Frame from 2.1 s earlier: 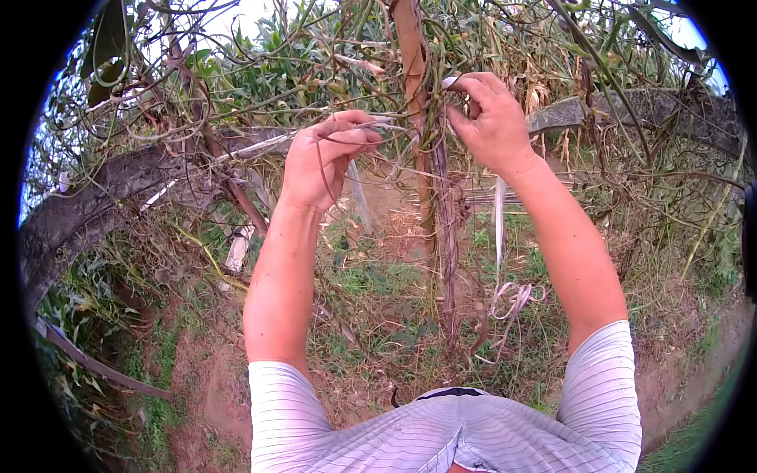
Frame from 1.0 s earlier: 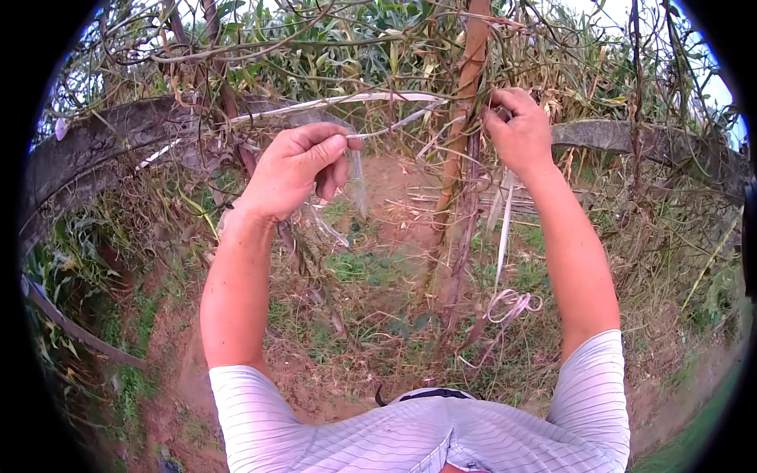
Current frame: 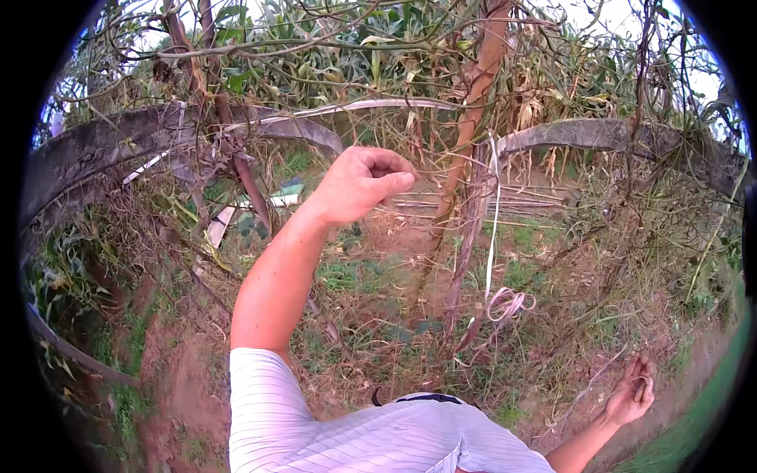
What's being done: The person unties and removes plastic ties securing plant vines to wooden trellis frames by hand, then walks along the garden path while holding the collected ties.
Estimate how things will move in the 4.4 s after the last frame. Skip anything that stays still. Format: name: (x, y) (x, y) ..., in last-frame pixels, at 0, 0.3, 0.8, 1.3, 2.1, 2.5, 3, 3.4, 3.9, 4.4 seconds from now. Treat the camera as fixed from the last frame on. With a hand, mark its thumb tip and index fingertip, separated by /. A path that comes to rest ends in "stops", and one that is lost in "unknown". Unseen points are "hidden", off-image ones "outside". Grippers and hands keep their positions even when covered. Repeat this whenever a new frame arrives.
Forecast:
grey-white plastic tie: (595, 378) (589, 390) hidden hidden (218, 415) hidden hidden hidden hidden hidden
grey-white plastic tie: hidden (221, 146) (221, 146) (221, 146) (221, 146) (221, 146) (221, 146) (221, 146) (218, 154) (212, 158)
left hand: (408, 180)/(409, 180) (461, 219)/(462, 215) (393, 366)/(401, 365) (437, 468)/(445, 449) (213, 417)/(214, 422) (212, 440)/(214, 443) (221, 423)/(223, 426) (226, 424)/(228, 426) stops
right hand: (652, 389)/(640, 396) (626, 384)/(611, 396) (556, 419)/(558, 411) (423, 468)/(422, 463) (127, 222)/(121, 197) (243, 225)/(257, 207) (195, 167)/(216, 153) (228, 154)/(241, 146) (224, 165)/(238, 155) (214, 177)/(232, 168)

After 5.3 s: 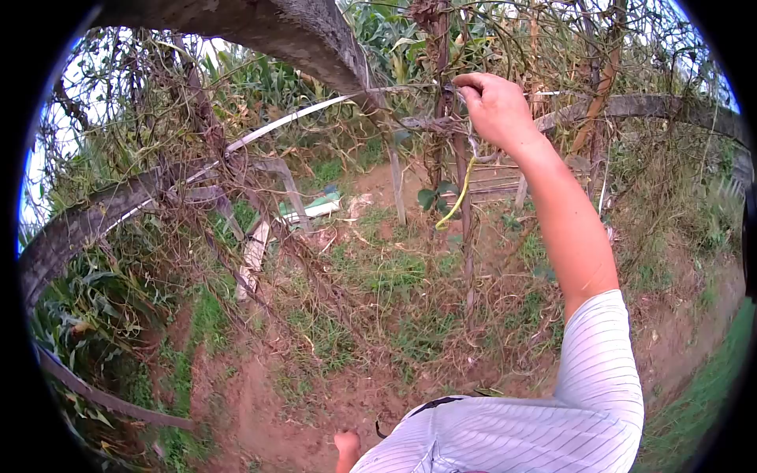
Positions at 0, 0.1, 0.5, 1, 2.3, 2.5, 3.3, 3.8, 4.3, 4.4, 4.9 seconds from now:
grey-white plastic tie: (468, 128) (472, 134) (479, 131) hidden (467, 124) (463, 119) (467, 116) (467, 117) (483, 90) (496, 96) (483, 89)
left hand: (355, 428)/(355, 431) (358, 430)/(359, 435) (360, 436)/(359, 439) (366, 436)/(363, 438) (376, 436)/(377, 437) (378, 442)/(379, 444) (376, 452)/(375, 451) (375, 446)/(377, 449) (372, 455)/(372, 456) (372, 457)/(371, 457) (364, 423)/(363, 426)
right hand: (461, 89)/(458, 83) (457, 89)/(459, 85) (457, 90)/(463, 91) (449, 104)/(445, 99) (463, 90)/(467, 83) (461, 89)/(461, 84) (466, 81)/(464, 82) (472, 91)/(469, 88) (485, 89)/(482, 88) (501, 99)/(498, 102) (511, 112)/(502, 106)

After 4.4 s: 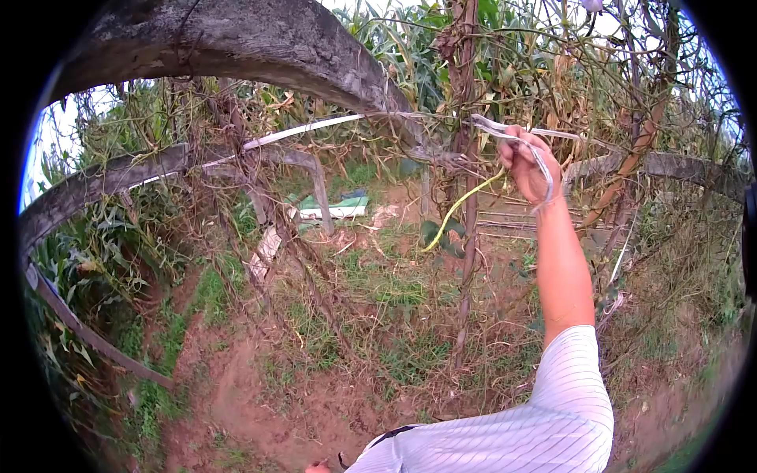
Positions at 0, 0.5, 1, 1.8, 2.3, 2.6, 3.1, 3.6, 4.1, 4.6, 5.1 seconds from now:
grey-white plastic tie: hidden hidden hidden (364, 321) (475, 246) (500, 321) (518, 230) (500, 203) (503, 188) (513, 187) (508, 179)
grey-white plastic tie: (516, 140) (490, 133) (463, 128) (487, 163) (487, 163) (487, 163) (487, 163) (453, 132) (453, 133) (461, 132) (462, 132)
left hand: (325, 462)/(324, 462) (326, 429)/(324, 432) (319, 444)/(322, 444) (361, 317)/(368, 317) (455, 200)/(459, 197) (523, 222)/(518, 216) (464, 121)/(438, 109) (443, 124)/(436, 119) (436, 131)/(431, 121) (434, 125)/(441, 122) (440, 119)/(443, 106)
right hand: (518, 144)/(515, 147) (514, 165)/(506, 157) (468, 130)/(470, 124) (378, 302)/(388, 243) (503, 299)/(509, 253) (482, 263)/(466, 268) (567, 172)/(539, 187) (450, 118)/(463, 105) (453, 120)/(463, 110) (464, 120)/(474, 110) (465, 122)/(476, 114)

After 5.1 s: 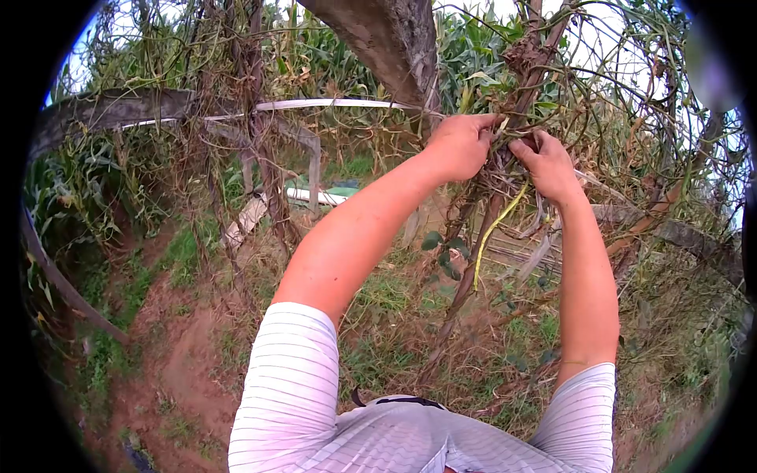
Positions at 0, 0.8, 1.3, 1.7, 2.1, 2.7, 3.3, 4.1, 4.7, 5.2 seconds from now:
grey-white plastic tie: (541, 215) (538, 218) (538, 214) (538, 202) (545, 213) hidden hidden (565, 244) (596, 269) (572, 243)
grey-white plastic tie: (502, 154) (509, 150) (505, 142) (507, 145) (519, 161) (513, 166) (508, 146) (539, 172) (530, 195) (502, 201)
left hand: (489, 135)/(493, 121) (498, 151)/(486, 148) (501, 135)/(485, 134) (496, 135)/(491, 131) (508, 108)/(501, 105) (489, 96)/(479, 97) (496, 102)/(485, 92) (503, 102)/(489, 98) (500, 164)/(499, 155) (503, 199)/(494, 191)
right hand: (514, 145)/(523, 140) (524, 144)/(522, 142) (524, 138)/(518, 136) (527, 137)/(524, 135) (530, 124)/(521, 128) (523, 120)/(523, 126) (520, 117)/(514, 122) (596, 199)/(584, 219) (577, 317)/(580, 308) (524, 152)/(531, 145)

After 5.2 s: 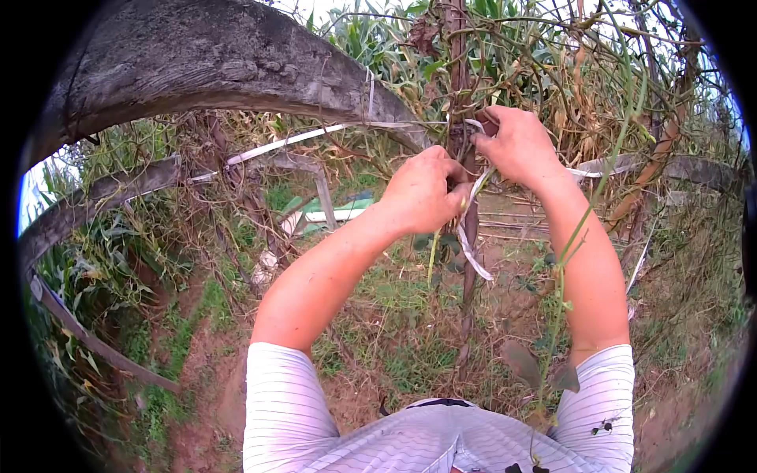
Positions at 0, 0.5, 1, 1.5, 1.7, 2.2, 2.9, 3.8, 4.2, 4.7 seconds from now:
grey-white plastic tie: (552, 221) (535, 201) hidden hidden hidden hidden hidden (522, 192) hidden hidden
grey-white plastic tie: (475, 189) (488, 168) (481, 177) (490, 159) (490, 155) (490, 164) (482, 167) (497, 167) (480, 145) (482, 150)
left hand: (465, 190)/(456, 184) (459, 168)/(454, 151) (455, 150)/(441, 141) (455, 133)/(437, 127) (445, 124)/(434, 118) (449, 133)/(444, 129) (454, 142)/(441, 134) (440, 140)/(441, 131) (436, 144)/(448, 140) (444, 149)/(442, 149)
right hand: (477, 132)/(487, 121) (492, 117)/(487, 110) (476, 119)/(487, 130) (483, 111)/(482, 120) (481, 102)/(482, 111) (482, 138)/(490, 127) (478, 128)/(481, 117) (472, 142)/(473, 134) (473, 156)/(480, 135) (465, 158)/(472, 152)

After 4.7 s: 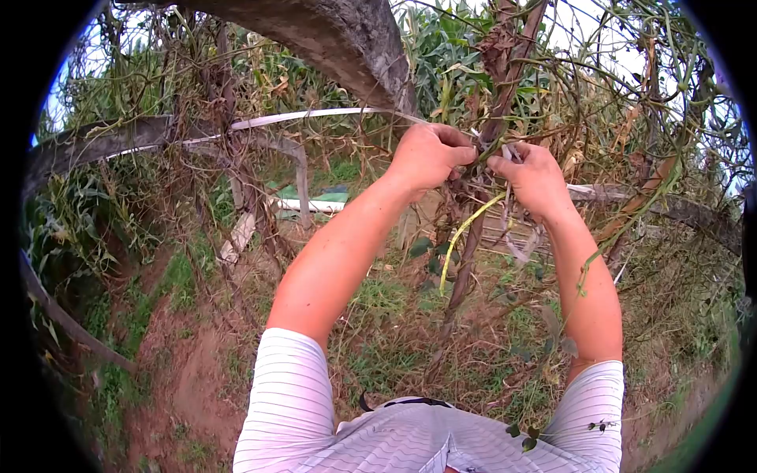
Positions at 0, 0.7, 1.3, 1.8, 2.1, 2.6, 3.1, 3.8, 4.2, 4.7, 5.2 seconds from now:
grey-white plastic tie: hidden hidden hidden hidden hidden hidden hidden hidden hidden (538, 191) (577, 228)
grey-white plastic tie: (509, 160) (504, 151) (508, 143) (458, 154) (456, 153) (448, 142) (417, 132) (425, 146) (445, 160) (475, 139) (504, 140)
left hand: (475, 152)/(470, 152) (469, 136)/(466, 137) (465, 137)/(463, 132) (457, 133)/(445, 138) (431, 138)/(431, 139) (425, 163)/(411, 160) (334, 146)/(328, 152) (356, 132)/(351, 140) (380, 113)/(381, 103) (504, 191)/(504, 182) (467, 134)/(465, 124)
right hand: (494, 164)/(497, 160) (487, 149)/(492, 160) (519, 141)/(510, 153) (523, 138)/(518, 139) (511, 142)/(509, 141) (508, 159)/(508, 154) (505, 153)/(508, 144) (495, 149)/(496, 138) (530, 142)/(525, 142) (570, 143)/(567, 152) (620, 248)/(608, 243)

